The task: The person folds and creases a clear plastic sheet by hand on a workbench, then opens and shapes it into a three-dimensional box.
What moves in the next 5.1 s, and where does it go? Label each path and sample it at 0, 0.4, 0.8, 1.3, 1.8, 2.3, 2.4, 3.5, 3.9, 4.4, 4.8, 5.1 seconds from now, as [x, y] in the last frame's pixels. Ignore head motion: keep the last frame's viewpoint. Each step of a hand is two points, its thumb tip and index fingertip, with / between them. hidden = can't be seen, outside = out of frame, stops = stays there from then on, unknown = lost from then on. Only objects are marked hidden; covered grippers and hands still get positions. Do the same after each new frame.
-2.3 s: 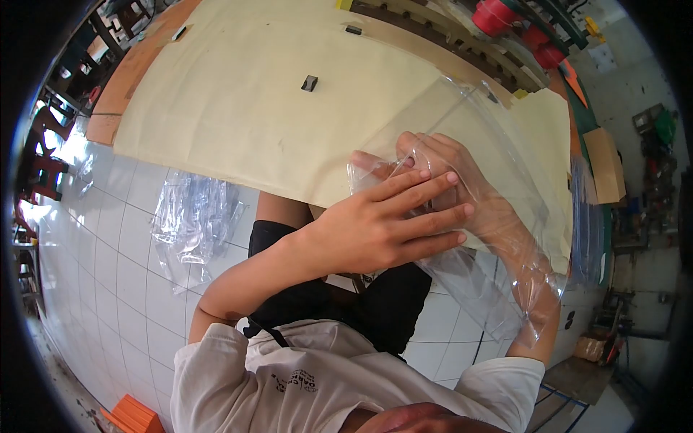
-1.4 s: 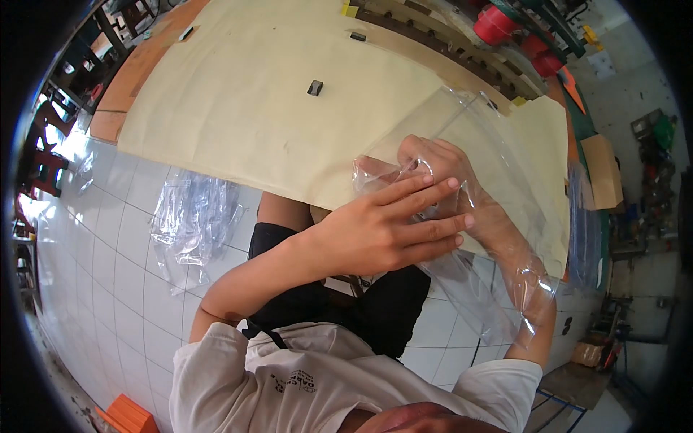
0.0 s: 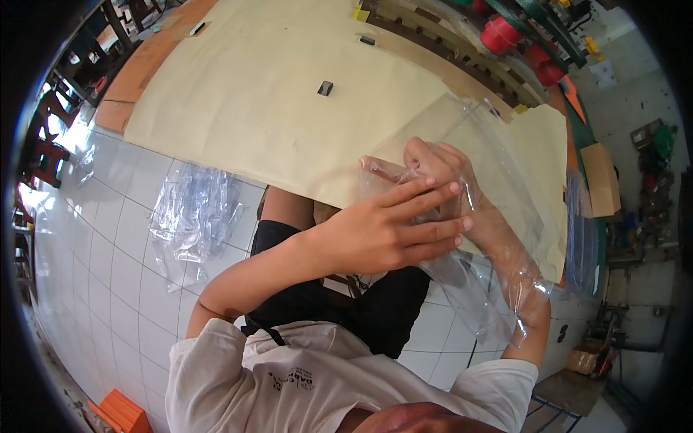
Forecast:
clear plastic sheet: [473, 208] [475, 211] [481, 219] [494, 214] [501, 216] [487, 197] [487, 196] [495, 206] [495, 206] [497, 211] [488, 209] [489, 209]
left hand: [418, 250]/[448, 238] [385, 217]/[428, 190] [382, 221]/[422, 193] [405, 226]/[433, 196] [406, 245]/[448, 201] [380, 225]/[410, 193] [378, 213]/[407, 185] [380, 196]/[399, 187] [393, 244]/[419, 204] [443, 222]/[446, 174] [460, 152]/[445, 102] [457, 150]/[451, 102]
right hand: [401, 183]/[417, 168] [408, 191]/[413, 172] [426, 232]/[420, 200] [537, 294]/[545, 269] [426, 276]/[434, 252] [419, 254]/[421, 239] [410, 251]/[411, 236] [410, 250]/[413, 240] [406, 255]/[413, 244] [408, 275]/[410, 263] [407, 293]/[409, 280] [410, 291]/[410, 284]

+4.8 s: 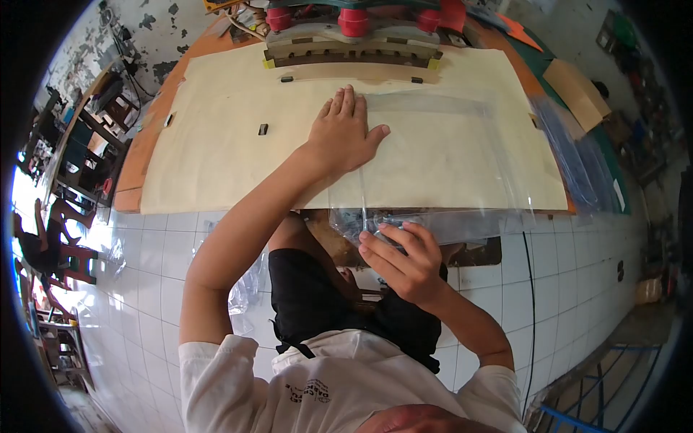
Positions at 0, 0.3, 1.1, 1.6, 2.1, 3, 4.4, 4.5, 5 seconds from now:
clear plastic sheet: [422, 160] [424, 160] [404, 165] [402, 165] [397, 171] [393, 166] [399, 146] [398, 141] [377, 158]
left hand: [382, 127]/[357, 95] [379, 126]/[361, 92] [349, 122]/[351, 96] [359, 115]/[355, 87] [361, 118]/[362, 84] [369, 130]/[381, 103] [347, 89]/[350, 87] [338, 80]/[341, 79] [274, 135]/[283, 129]
right hand: [369, 259]/[368, 247] [373, 257]/[369, 251] [445, 199]/[447, 144] [448, 104]/[445, 90] [445, 106]/[442, 87] [435, 116]/[425, 94] [475, 96]/[476, 104] [478, 94]/[478, 102] [484, 136]/[485, 149]

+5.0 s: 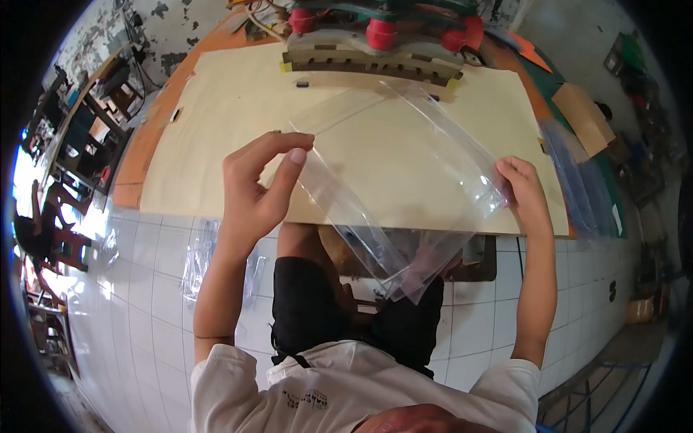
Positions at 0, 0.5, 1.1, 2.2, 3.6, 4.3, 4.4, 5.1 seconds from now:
clear plastic sheet: [395, 179] [398, 210] [380, 201] [390, 198] [379, 197] [383, 191] [384, 187] [388, 181]
left hand: [297, 149]/[305, 142] [304, 132]/[300, 119] [357, 130]/[341, 113] [365, 138]/[343, 103] [363, 139]/[340, 108] [374, 115]/[365, 97] stops
right hand: [497, 161]/[497, 174] [510, 229]/[502, 239] [474, 258]/[468, 268] [445, 111]/[455, 126] [416, 129]/[429, 104] [438, 118]/[441, 117] [443, 118]/[443, 118] [450, 114]/[449, 121]

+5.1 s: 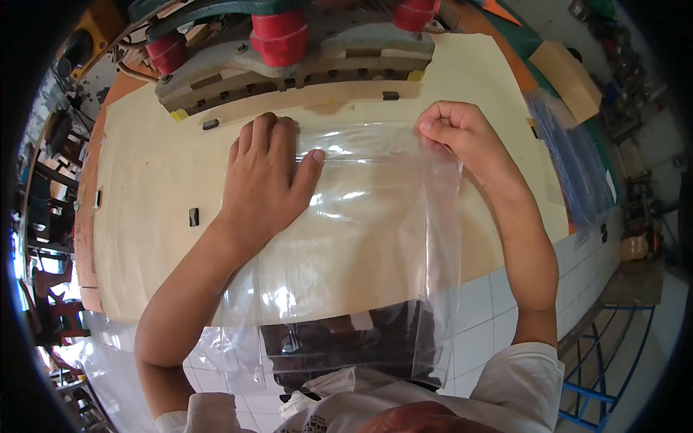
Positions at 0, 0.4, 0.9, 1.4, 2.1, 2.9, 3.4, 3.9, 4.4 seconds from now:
clear plastic sheet: [346, 247] [337, 257] [336, 255] [335, 266] [393, 273] [333, 238] [315, 245] [322, 242] [367, 216]
left hand: [312, 157]/[292, 130] [315, 159]/[297, 125] [328, 180]/[329, 130] [330, 181]/[329, 129] [350, 250]/[343, 191] [367, 197]/[359, 146] [347, 192]/[338, 141] [339, 193]/[323, 137] [348, 171]/[330, 120]
right hand: [419, 125]/[419, 134] [400, 146]/[397, 123] [363, 187]/[348, 135] [366, 182]/[355, 131] [455, 208]/[466, 163] [376, 187]/[387, 136] [350, 186]/[358, 138] [354, 184]/[363, 137] [410, 168]/[416, 126]

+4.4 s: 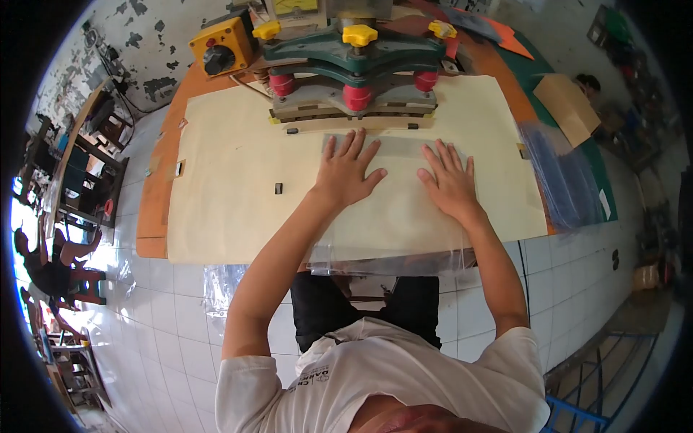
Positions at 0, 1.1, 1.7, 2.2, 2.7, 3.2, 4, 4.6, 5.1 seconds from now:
clear plastic sheet: [392, 201] [392, 206] [393, 207] [383, 217] [372, 234] [367, 236] [374, 227] [370, 221] [374, 226]
left hand: [383, 171]/[374, 139] [383, 172]/[376, 140] [382, 178]/[369, 144] [371, 184]/[358, 147] [370, 205]/[378, 169] [401, 199]/[407, 169] [359, 180]/[335, 146] stops
right hand: [421, 173]/[427, 147] [416, 170]/[424, 142] [410, 165]/[417, 142] [412, 178]/[423, 153] [432, 215]/[444, 188] [436, 248]/[451, 240] [397, 171]/[410, 145] stops

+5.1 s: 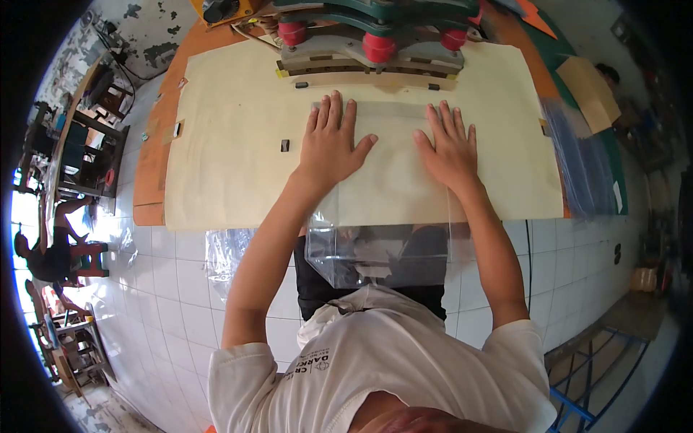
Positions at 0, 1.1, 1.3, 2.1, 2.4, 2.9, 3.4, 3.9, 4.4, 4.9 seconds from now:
clear plastic sheet: [388, 189] [398, 173] [398, 172] [395, 172] [397, 171] [397, 168] [401, 172] [402, 173] [398, 173] [392, 166]
left hand: [371, 137]/[349, 100] [382, 116]/[355, 88] [380, 113]/[355, 86] [382, 115]/[358, 87] [382, 114]/[357, 85] [374, 109]/[357, 94] [369, 110]/[358, 98] [385, 116]/[355, 93] [378, 126]/[353, 96] [356, 123]/[354, 97]
right hand: [417, 135]/[433, 106] [427, 112]/[444, 93] [428, 111]/[444, 93] [427, 112]/[445, 94] [428, 112]/[446, 93] [430, 116]/[449, 96] [440, 157]/[457, 130] [450, 181]/[464, 154] [457, 178]/[467, 151] [457, 175]/[467, 148]

